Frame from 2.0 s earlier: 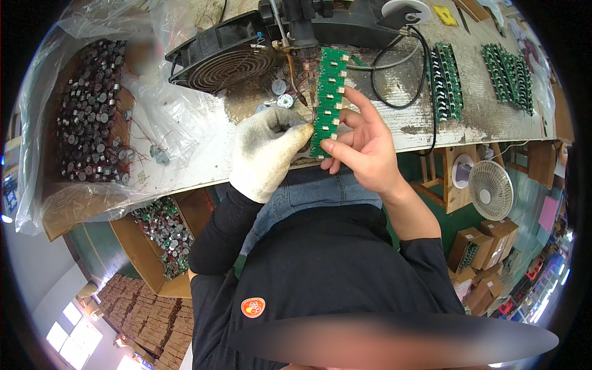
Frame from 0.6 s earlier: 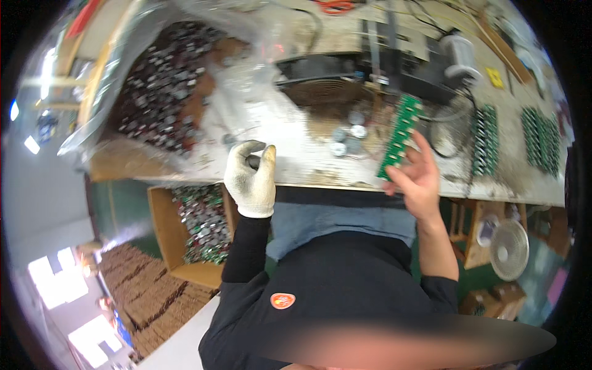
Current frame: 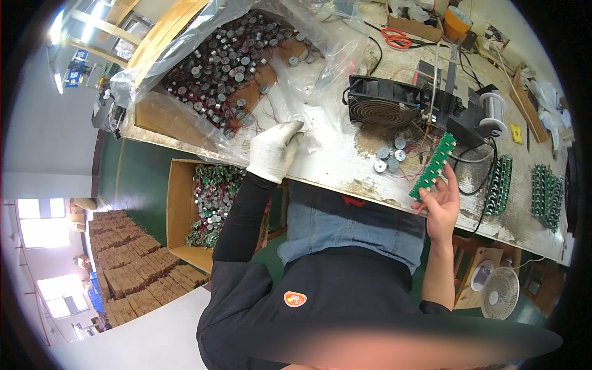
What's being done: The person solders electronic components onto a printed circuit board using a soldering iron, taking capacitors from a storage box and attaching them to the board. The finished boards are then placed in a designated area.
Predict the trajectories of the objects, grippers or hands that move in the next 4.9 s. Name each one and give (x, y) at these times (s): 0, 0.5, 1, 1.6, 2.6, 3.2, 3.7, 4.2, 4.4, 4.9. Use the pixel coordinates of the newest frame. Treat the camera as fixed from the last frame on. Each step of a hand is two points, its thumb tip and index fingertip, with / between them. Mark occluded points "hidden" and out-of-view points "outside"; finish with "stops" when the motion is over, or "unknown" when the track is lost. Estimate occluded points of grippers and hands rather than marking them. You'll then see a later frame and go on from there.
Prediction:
left hand: (297, 140)/(300, 126) (308, 138)/(309, 130) (374, 171)/(373, 170) (406, 174)/(404, 176) (406, 177)/(403, 178) (409, 177)/(406, 178) (379, 177)/(370, 164) (299, 152)/(282, 146) (291, 151)/(283, 148) (296, 132)/(295, 125)

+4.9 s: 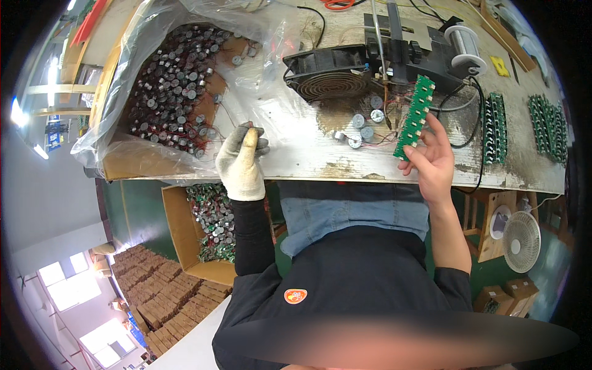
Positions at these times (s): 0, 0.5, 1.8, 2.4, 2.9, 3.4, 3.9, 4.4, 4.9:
green circuit board strip: (415, 117) (408, 116) (412, 105) (412, 108) (410, 108) (410, 110) (422, 158) (378, 218) (251, 170)
left hand: (251, 133)/(250, 125) (350, 147)/(353, 147) (374, 138)/(378, 137) (375, 142)/(377, 141) (380, 141)/(380, 143) (381, 142)/(379, 145) (373, 190)/(369, 179) (387, 214)/(386, 206) (276, 170)/(267, 151)
right hand: (408, 149)/(422, 114) (403, 150)/(418, 112) (406, 140)/(420, 102) (406, 142)/(420, 105) (404, 143)/(419, 105) (403, 144)/(418, 107) (414, 191)/(424, 145) (406, 224)/(421, 193) (294, 149)/(297, 150)

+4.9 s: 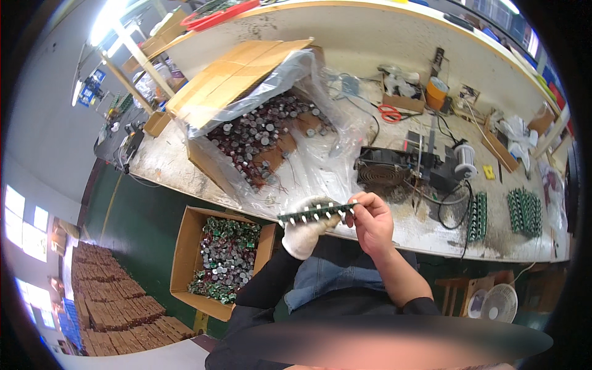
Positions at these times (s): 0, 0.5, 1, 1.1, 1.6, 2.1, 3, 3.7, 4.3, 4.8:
green circuit board strip: (317, 213) (311, 175) (299, 178) (297, 175) (302, 173) (307, 172) (309, 175) (320, 172) (304, 172) (308, 172)
left hand: (337, 217)/(332, 204) (318, 178)/(327, 175) (316, 179)/(322, 175) (312, 178)/(318, 176) (309, 178)/(308, 170) (300, 177)/(306, 171) (307, 181)/(306, 175) (319, 180)/(317, 174) (293, 176)/(294, 170) (295, 180)/(300, 171)
right hand: (357, 206)/(358, 207) (342, 166)/(336, 169) (331, 167)/(329, 172) (328, 168)/(325, 171) (324, 165)/(319, 169) (321, 162)/(318, 164) (316, 169)/(318, 162) (328, 168)/(329, 163) (304, 167)/(306, 165) (300, 169)/(304, 170)

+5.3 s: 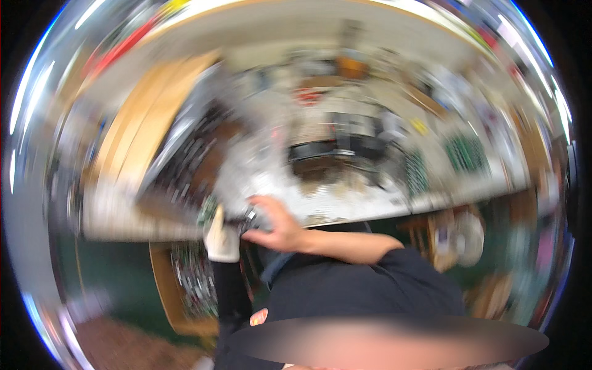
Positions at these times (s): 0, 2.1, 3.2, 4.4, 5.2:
left hand: (221, 210)/(224, 199) (218, 165)/(213, 158) (317, 179)/(317, 180) (269, 181)/(268, 177) (282, 188)/(280, 186)
right hand: (251, 233)/(254, 201) (420, 188)/(425, 186) (415, 170)/(424, 169) (422, 167)/(424, 167) (428, 171)/(433, 167)

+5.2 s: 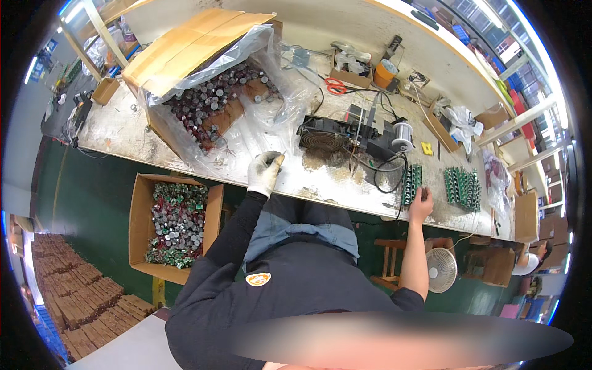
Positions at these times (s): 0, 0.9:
left hand: (282, 157)/(280, 156) (268, 163)/(266, 161)

